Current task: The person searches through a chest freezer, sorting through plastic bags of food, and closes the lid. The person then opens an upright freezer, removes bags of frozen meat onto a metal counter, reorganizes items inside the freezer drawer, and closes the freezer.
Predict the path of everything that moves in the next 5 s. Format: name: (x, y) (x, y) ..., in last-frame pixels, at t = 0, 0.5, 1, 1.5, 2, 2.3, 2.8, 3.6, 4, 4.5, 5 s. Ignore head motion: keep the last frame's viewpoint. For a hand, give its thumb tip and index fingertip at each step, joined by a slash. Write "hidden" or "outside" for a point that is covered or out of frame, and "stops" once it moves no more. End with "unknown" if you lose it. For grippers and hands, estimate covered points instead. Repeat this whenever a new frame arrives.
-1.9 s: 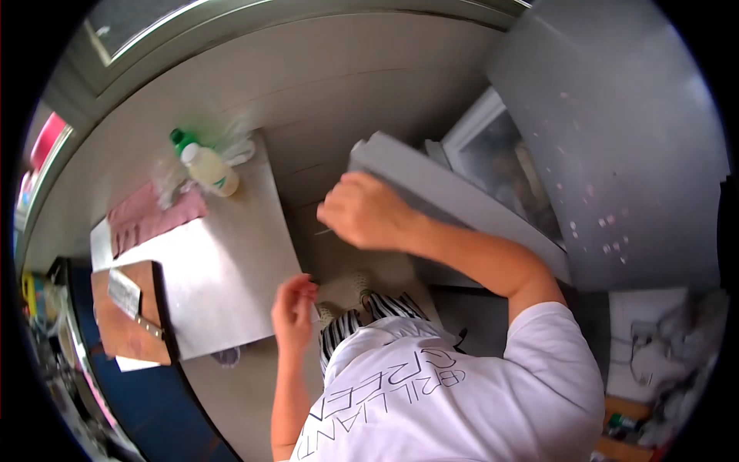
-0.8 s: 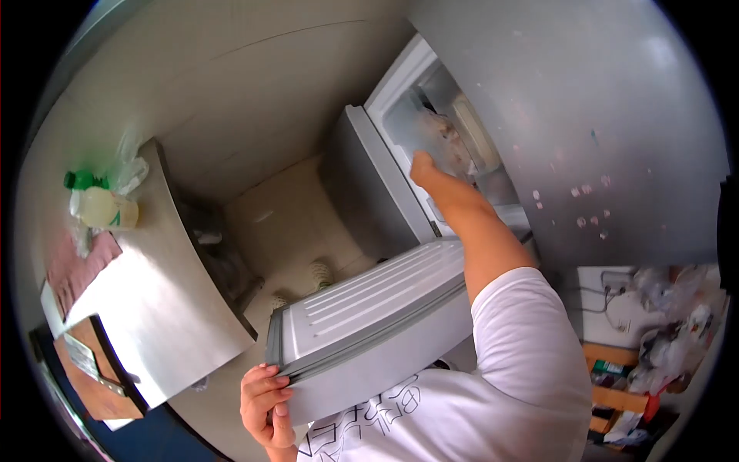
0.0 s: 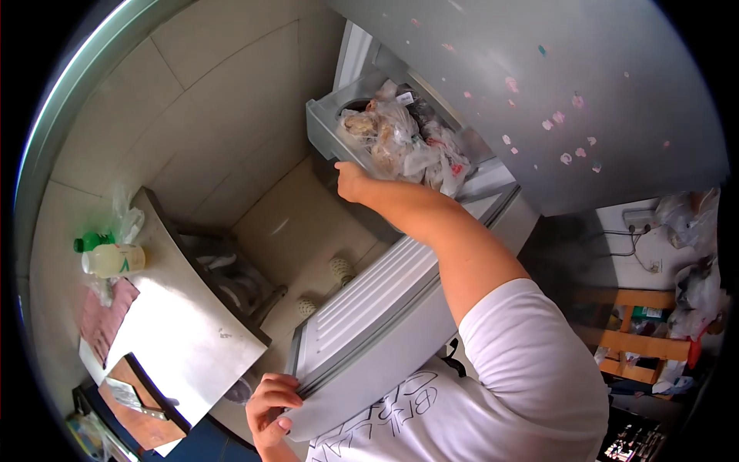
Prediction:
gray freezer door: (393, 318) (408, 319) (431, 290) (451, 288) (468, 289) (468, 295) stops
clear plastic freezer drawer: (395, 139) (397, 147) (397, 147) (400, 155) (405, 151) (407, 151) (406, 153) (401, 145) stops
red-printed plastic bag of food: (445, 165) (445, 165) (445, 165) (445, 165) (445, 165) (445, 165) (451, 175) (487, 165) (516, 180) (531, 182) (470, 165)
left hand: (292, 421)/(297, 401) (327, 331)/(337, 313) (371, 171)/(359, 180) (380, 158)/(370, 172) (376, 165)/(368, 178) (376, 165)/(363, 179) (377, 164)/(359, 177) (378, 162)/(353, 178) (377, 162)/(356, 177) stops
right hand: (351, 194)/(352, 188) (344, 232)/(347, 228) (459, 286)/(456, 275) (468, 297)/(462, 288) (496, 283)/(489, 275) (484, 238)/(470, 230) (443, 158)/(437, 138) (530, 167)/(516, 158) (550, 175)/(530, 166) (556, 166)/(535, 160) (526, 133)/(504, 131)

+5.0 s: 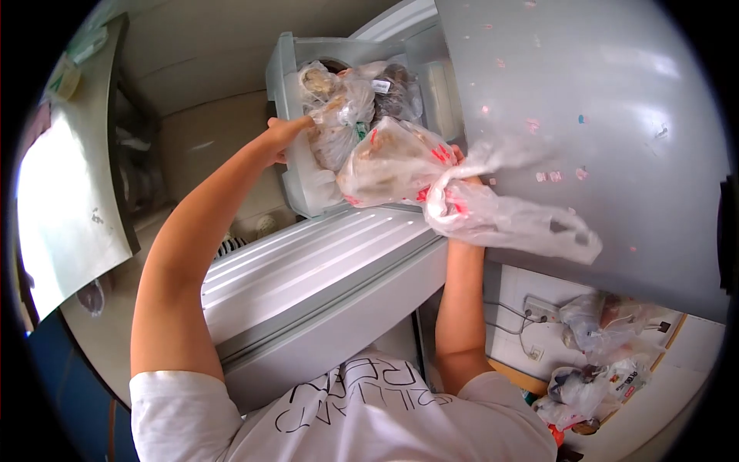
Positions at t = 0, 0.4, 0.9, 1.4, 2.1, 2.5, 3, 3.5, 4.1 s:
red-printed plastic bag of food: (402, 167) (400, 155) (403, 162) (382, 130) (389, 180) stops
green-printed clear bag of food: (343, 121) (343, 121) (343, 121) (343, 121) (337, 129) (342, 140) (368, 149) (375, 126) (381, 127)
white plastic bag of meat: (321, 185) (321, 185) (321, 185) (321, 185) (321, 185) (321, 185) (321, 185) (321, 185) (332, 172)
left hand: (311, 123)/(289, 130) (312, 122)/(294, 132) (313, 125)/(286, 129) (309, 122)/(298, 134) (315, 122)/(288, 129) (314, 123)/(285, 130) (311, 124)/(283, 129) (313, 124)/(290, 128) (326, 185)/(333, 148)
right hand: (474, 164)/(454, 152) (467, 163)/(452, 152) (449, 159)/(444, 145) (346, 170)/(325, 149) (341, 132)/(310, 105) (366, 135)/(330, 121) (378, 149)/(364, 137) (407, 134)/(409, 99) (407, 140)/(409, 109)

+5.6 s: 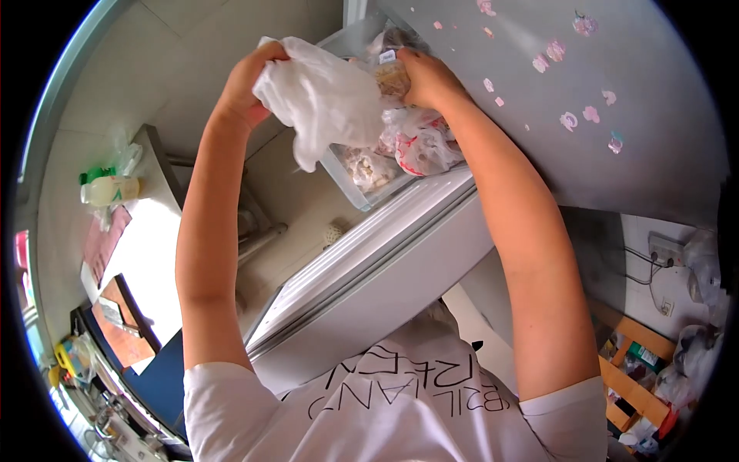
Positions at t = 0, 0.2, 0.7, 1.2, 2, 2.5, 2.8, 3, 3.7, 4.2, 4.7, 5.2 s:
green-printed clear bag of food: (390, 83) (378, 85) (379, 90) (382, 94) stops
white plastic bag of meat: (321, 98) (261, 105) (177, 177) (145, 277) (144, 296) (142, 295) (140, 293) (159, 279) (168, 260) (185, 254) (204, 234) (197, 239)
left hand: (281, 54)/(295, 56) (225, 63)/(237, 60) (124, 160)/(137, 170) (108, 295)/(115, 295) (125, 279)/(128, 277) (118, 298)/(117, 288) (119, 286)/(121, 286) (152, 276)/(134, 280) (169, 254)/(168, 221) (197, 237)/(200, 198) (209, 226)/(212, 186) (200, 221)/(205, 187)

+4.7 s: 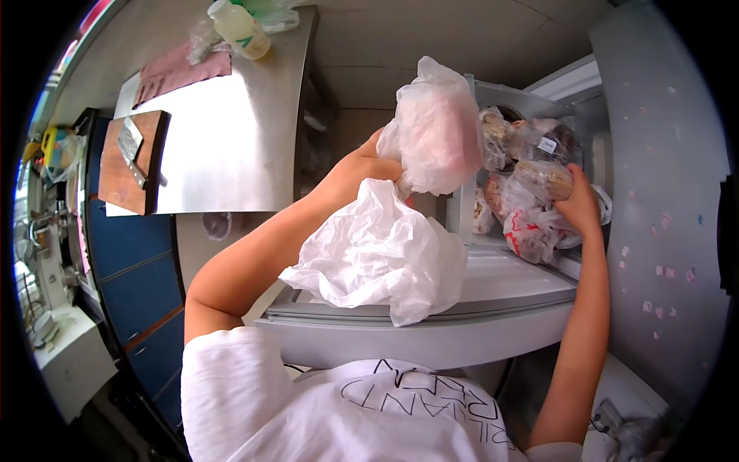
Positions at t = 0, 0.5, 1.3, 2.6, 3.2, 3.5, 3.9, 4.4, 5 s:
green-printed clear bag of food: (543, 182) (542, 183) (541, 182) (508, 165) stops
white plastic bag of meat: (404, 185) (397, 185) (378, 193) (239, 194) (263, 190) (255, 195) (192, 174) (212, 217) (217, 228)
left hand: (402, 178)/(405, 136) (401, 166)/(406, 133) (378, 172)/(415, 173) (202, 169)/(223, 153) (217, 161)/(247, 152) (237, 184)/(250, 165) (106, 180)/(124, 162) (147, 219)/(154, 205) (219, 282)/(225, 271)
right hand: (559, 197)/(569, 166) (560, 198)/(569, 165) (559, 201)/(569, 166) (280, 218)/(280, 130) (257, 154)/(262, 136) (229, 146)/(231, 130) (202, 81)/(207, 81) (232, 168)/(250, 163) (231, 169)/(239, 170)

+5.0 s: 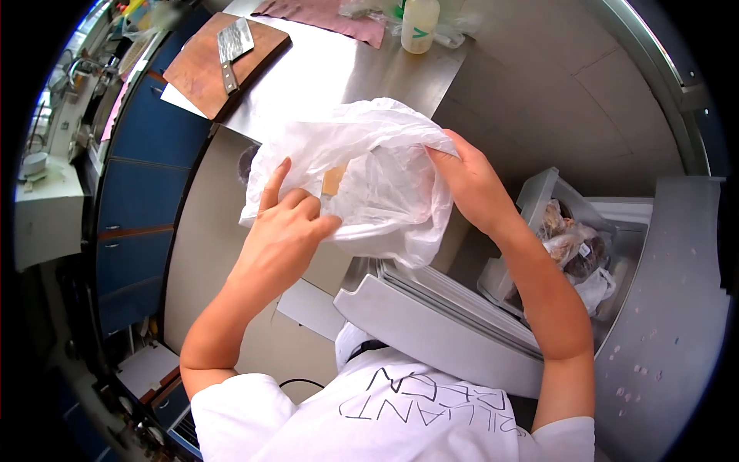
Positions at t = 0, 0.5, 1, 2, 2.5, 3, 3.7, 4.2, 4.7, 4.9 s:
green-printed clear bag of food: (563, 245) (563, 245) (563, 245) (553, 258) (612, 267) (614, 249) (613, 249) (615, 255) (607, 258) (605, 259)
white plastic bag of meat: (360, 182) (350, 162) (307, 153) (534, 144) (555, 226) (512, 280) (523, 287) (515, 277) stops
left hand: (313, 232)/(330, 225) (284, 204)/(287, 172) (337, 179)/(339, 160) (572, 158)/(564, 157) (566, 233)/(566, 226) (534, 275)/(539, 262) (533, 290)/(535, 289) (509, 310)/(517, 308) (513, 303)/(515, 301) (511, 299)/(512, 297)
right hand: (430, 147)/(417, 149) (454, 131)/(434, 127) (341, 178)/(325, 157) (551, 274)/(564, 246) (617, 256)/(631, 256) (610, 255)/(625, 253) (611, 254)/(626, 251) (616, 256)/(629, 254) (608, 259)/(626, 263) (606, 260)/(622, 264)

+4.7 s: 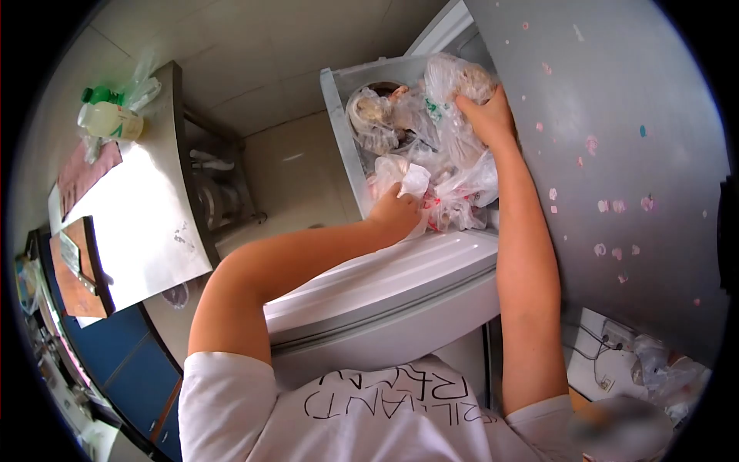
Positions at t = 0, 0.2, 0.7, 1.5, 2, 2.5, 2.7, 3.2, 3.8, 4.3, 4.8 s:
red-printed plastic bag of food: (458, 199) (458, 199) (458, 199) (451, 199) (428, 124) (347, 89) (234, 114) (108, 290) (111, 317) (110, 339) (110, 334)
green-printed clear bag of food: (457, 95) (457, 97) (449, 99) (339, 88) (348, 105) (424, 168) (411, 159) hidden hidden hidden hidden
white plastic bag of meat: (395, 187) (396, 185) (396, 186) (401, 202) stops
left hand: (404, 224)/(408, 218) (401, 220)/(403, 214) (407, 212)/(414, 213) (324, 80)/(328, 84) (345, 101)/(334, 102) (422, 144)/(403, 139) (407, 156)/(384, 145) (97, 234)/(132, 202) (96, 297)/(99, 295) (108, 313)/(81, 304) (105, 337)/(91, 318)
right hand: (456, 96)/(490, 78) (454, 99)/(487, 82) (456, 93)/(481, 85) (458, 199)/(453, 174) (467, 136)/(474, 115) (399, 16)/outside (298, 18)/outside (89, 184)/(113, 153) (116, 258)/(121, 233) (133, 271)/(138, 252) (156, 263)/(150, 251)

